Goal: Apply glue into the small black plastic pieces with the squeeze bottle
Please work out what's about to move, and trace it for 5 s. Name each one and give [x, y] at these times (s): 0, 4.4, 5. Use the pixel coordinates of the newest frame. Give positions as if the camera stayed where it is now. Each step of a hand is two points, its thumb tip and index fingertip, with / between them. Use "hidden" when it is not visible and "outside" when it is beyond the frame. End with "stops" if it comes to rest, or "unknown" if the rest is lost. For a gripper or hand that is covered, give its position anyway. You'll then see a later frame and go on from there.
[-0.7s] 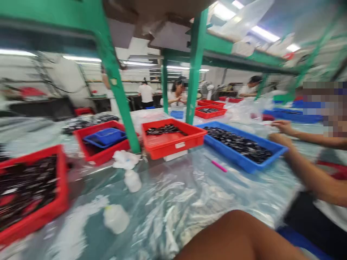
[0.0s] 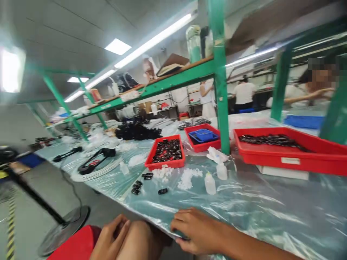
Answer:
small glossy black plastic piece: [163, 191] [186, 181] [186, 181]
left hand: [128, 221]/[126, 233] [192, 186]/[192, 186] [191, 184]/[190, 188]

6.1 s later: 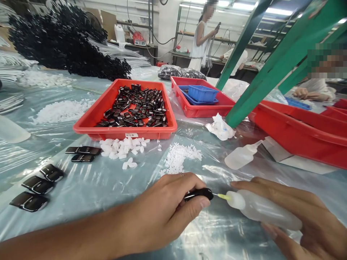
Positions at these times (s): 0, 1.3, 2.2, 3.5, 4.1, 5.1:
squeeze bottle with yellow nozzle: [263, 208] [284, 206] [282, 209] [282, 209] [286, 202] [283, 199]
small glossy black plastic piece: [199, 194] [210, 218] [212, 222] [213, 222] [209, 213] [214, 208]
left hand: [207, 198]/[200, 207] [222, 233]/[224, 215] [221, 238]/[225, 211] [219, 233]/[225, 207] [211, 227]/[208, 213] [208, 216]/[225, 200]
right hand: [258, 211]/[239, 185] [287, 201]/[265, 194] [282, 214]/[260, 196] [282, 215]/[263, 198] [292, 210]/[265, 189] [282, 202]/[263, 189]

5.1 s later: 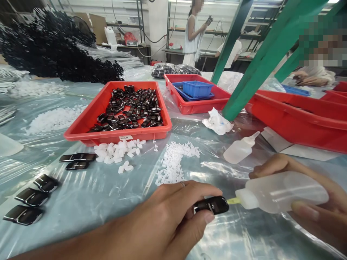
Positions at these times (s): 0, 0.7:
right hand: [281, 195]/[262, 182] [274, 193]/[262, 179]

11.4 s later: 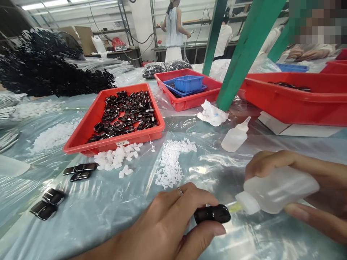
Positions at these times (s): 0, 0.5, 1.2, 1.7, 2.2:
squeeze bottle with yellow nozzle: [278, 190] [270, 179] [260, 165] [245, 168] [266, 182]
small glossy black plastic piece: [213, 214] [211, 209] [208, 203] [205, 197] [196, 186]

